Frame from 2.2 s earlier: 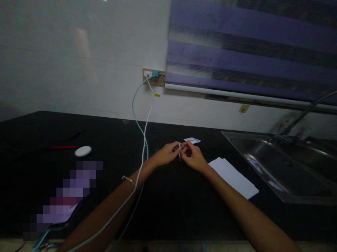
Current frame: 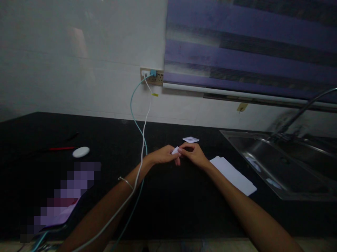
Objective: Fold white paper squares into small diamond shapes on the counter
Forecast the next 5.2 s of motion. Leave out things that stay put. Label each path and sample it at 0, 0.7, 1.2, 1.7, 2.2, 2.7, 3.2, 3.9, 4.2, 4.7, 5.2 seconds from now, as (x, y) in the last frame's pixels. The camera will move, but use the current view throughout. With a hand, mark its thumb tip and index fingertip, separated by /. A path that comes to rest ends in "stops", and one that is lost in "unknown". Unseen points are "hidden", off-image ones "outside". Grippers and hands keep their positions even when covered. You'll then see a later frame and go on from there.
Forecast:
small folded white paper diamond: (176, 151) (180, 150) (182, 145) (181, 145) (181, 139) (179, 141) (179, 143) (179, 144) (181, 144) (181, 147) (178, 151)
left hand: (184, 154)/(180, 165) (180, 146)/(181, 154) (179, 140)/(181, 140) (180, 141)/(181, 143) (174, 136)/(176, 134) (181, 142)/(180, 141) (181, 143)/(180, 144) (180, 144)/(176, 152) (179, 144)/(173, 155) (179, 149)/(176, 155) (178, 149)/(179, 152)
right hand: (179, 150)/(178, 151) (181, 146)/(180, 147) (185, 142)/(184, 142) (184, 142)/(183, 142) (189, 139)/(188, 139) (187, 140)/(187, 140) (181, 146)/(182, 141) (182, 146)/(183, 144) (184, 146)/(185, 143) (182, 149)/(181, 145) (182, 151)/(179, 152)

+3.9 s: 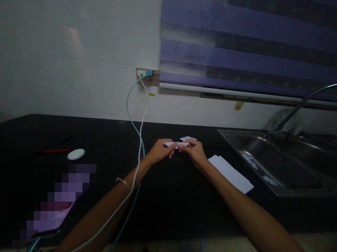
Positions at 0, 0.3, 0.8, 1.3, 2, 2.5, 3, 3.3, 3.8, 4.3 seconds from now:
small folded white paper diamond: (176, 144) (178, 144) (178, 147) (175, 151) (178, 156) (179, 156) (183, 149) (186, 146) stops
left hand: (177, 143)/(174, 152) (176, 144)/(171, 155) (176, 148)/(174, 155) (175, 149)/(176, 152) (178, 154)/(179, 156) (178, 153)/(179, 155) (179, 150)/(178, 150) (178, 152)/(178, 153) stops
right hand: (179, 146)/(180, 144) (182, 145)/(182, 143) (180, 149)/(179, 145) (179, 151)/(177, 152) (181, 157)/(178, 155) (182, 155)/(180, 156) (188, 150)/(185, 151) (192, 147)/(189, 147) stops

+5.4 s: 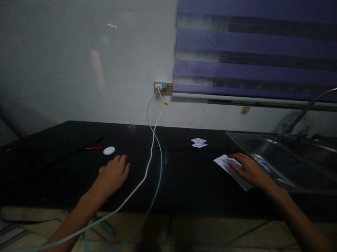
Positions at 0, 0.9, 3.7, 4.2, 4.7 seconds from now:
white paper sheet: (233, 171) (236, 174) (185, 203) (195, 215) (184, 181)
left hand: (129, 163)/(128, 158) (172, 170)/(172, 172) (187, 170)/(192, 168) (189, 168)/(195, 166) (175, 153)/(184, 155)
right hand: (229, 163)/(227, 158) (237, 169)/(236, 172) (187, 174)/(185, 174) (186, 178)/(183, 173) (191, 164)/(190, 167)

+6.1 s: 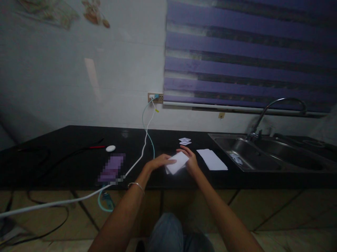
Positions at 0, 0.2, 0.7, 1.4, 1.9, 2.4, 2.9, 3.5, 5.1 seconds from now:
white paper sheet: (177, 162) (174, 159) (173, 158) (172, 158) (172, 157) (173, 157) (175, 154) (173, 157) (173, 158)
left hand: (176, 161)/(176, 165) (174, 159)/(175, 161) (173, 159)/(174, 160) (173, 160)/(174, 159) (172, 158)/(173, 157) (173, 162)/(174, 162) (174, 160)/(171, 166) (173, 158)/(168, 166) (171, 155)/(170, 164)
right hand: (182, 153)/(181, 147) (183, 150)/(179, 151) (177, 156)/(177, 156) (177, 157)/(176, 157) (176, 157)/(175, 159) (178, 156)/(176, 156) (177, 157)/(175, 158) (175, 160)/(175, 161) (175, 162)/(176, 163)

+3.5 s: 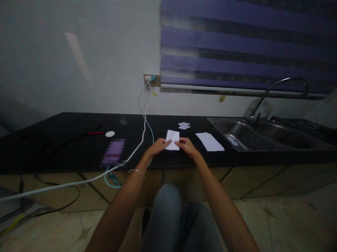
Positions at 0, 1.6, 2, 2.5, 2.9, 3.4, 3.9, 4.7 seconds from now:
left hand: (173, 141)/(168, 149) (170, 138)/(169, 147) (169, 135)/(170, 144) (167, 134)/(167, 144) (168, 136)/(168, 142) (168, 143)/(170, 142) (173, 140)/(170, 145) (174, 142)/(171, 146)
right hand: (175, 142)/(175, 144) (174, 145)/(175, 145) (176, 145)/(174, 145) (174, 147)/(175, 147) (175, 144)/(174, 143) (177, 142)/(175, 137) (177, 142)/(176, 139) (176, 143)/(174, 140)

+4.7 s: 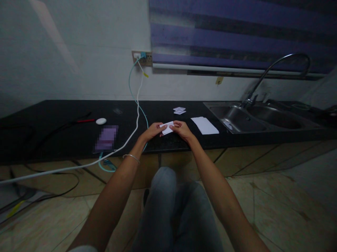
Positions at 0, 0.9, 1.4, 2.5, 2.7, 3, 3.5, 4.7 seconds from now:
right hand: (170, 127)/(169, 125) (170, 129)/(169, 126) (168, 129)/(167, 130) (170, 126)/(168, 127) (171, 125)/(170, 125) (171, 125)/(170, 125) (171, 125)/(169, 125) (166, 130)/(168, 116)

